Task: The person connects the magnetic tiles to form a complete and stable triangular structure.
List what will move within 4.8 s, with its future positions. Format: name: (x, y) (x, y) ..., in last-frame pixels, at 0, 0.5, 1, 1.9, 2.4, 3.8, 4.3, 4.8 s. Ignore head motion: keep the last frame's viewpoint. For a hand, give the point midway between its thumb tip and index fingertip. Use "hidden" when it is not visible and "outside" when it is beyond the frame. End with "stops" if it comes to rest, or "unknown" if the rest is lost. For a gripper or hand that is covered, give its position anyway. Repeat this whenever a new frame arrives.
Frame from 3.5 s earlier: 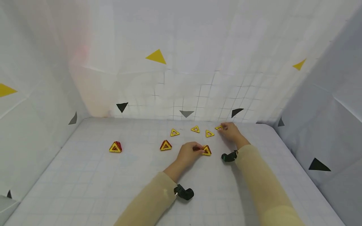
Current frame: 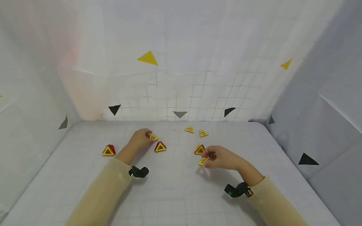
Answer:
yellow and red triangular magnetic tile: (203, 162) (199, 167) (194, 170) (186, 174) (184, 173) (182, 175) stops
yellow and red triangular magnetic tile: (153, 137) (147, 145) (154, 159) (170, 174) (172, 175) (176, 175) stops
left hand: (156, 137) (150, 144) (157, 159) (174, 173) (176, 174) (179, 176) stops
right hand: (207, 162) (203, 167) (199, 170) (189, 174) stops

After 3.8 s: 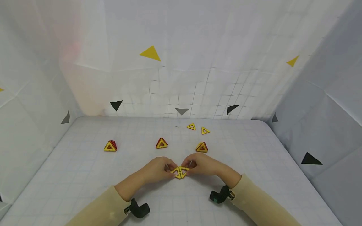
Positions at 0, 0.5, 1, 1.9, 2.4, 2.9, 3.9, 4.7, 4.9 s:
yellow and red triangular magnetic tile: (205, 131) (205, 131) (205, 131) (205, 131) (205, 131) (205, 131) (209, 132) (211, 145) (204, 153)
right hand: (188, 171) (188, 172) (189, 172) (192, 165) (210, 137) (210, 131) (211, 133) (212, 145) (205, 154)

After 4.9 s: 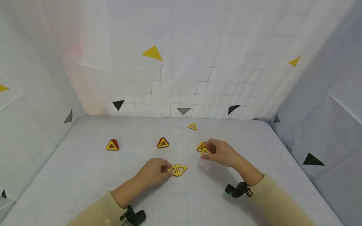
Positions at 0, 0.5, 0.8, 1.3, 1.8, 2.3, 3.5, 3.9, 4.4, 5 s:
yellow and red triangular magnetic tile: (205, 153) (195, 163) (191, 167) (186, 167) (186, 168) (186, 168) (185, 167) stops
left hand: (176, 172) (175, 171) (176, 171) (176, 170) (176, 170) (176, 169) (180, 165) (180, 165) stops
right hand: (207, 153) (196, 165) (192, 168) (188, 170) (188, 171) (190, 171) (189, 168) stops

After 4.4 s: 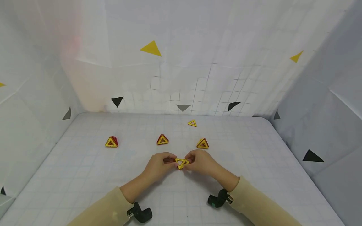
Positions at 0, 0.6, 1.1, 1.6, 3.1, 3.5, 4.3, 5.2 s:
right hand: (188, 165) (187, 164) (185, 163) (185, 163) (195, 153) (199, 138) (200, 123) (198, 124)

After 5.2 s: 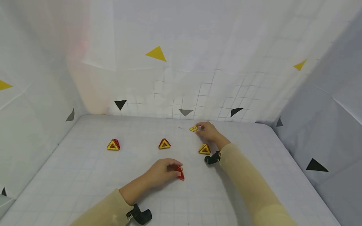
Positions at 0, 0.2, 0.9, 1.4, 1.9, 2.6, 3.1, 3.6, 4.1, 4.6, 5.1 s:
yellow and red triangular magnetic tile: (194, 129) (196, 131) (205, 131) (200, 143) (193, 159) (192, 165) (191, 167) (190, 168) (187, 169) (186, 170) (184, 169)
right hand: (200, 129) (201, 131) (211, 131) (206, 144) (199, 161) (197, 166) (196, 167) (195, 167) (193, 169) (191, 170) (189, 170)

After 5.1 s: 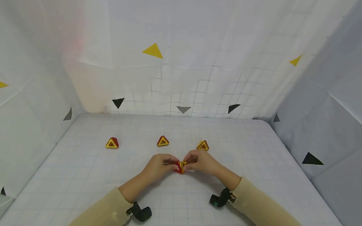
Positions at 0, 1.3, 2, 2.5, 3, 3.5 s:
left hand: (182, 165) (182, 166) (182, 166) (182, 166) (179, 166) (172, 163)

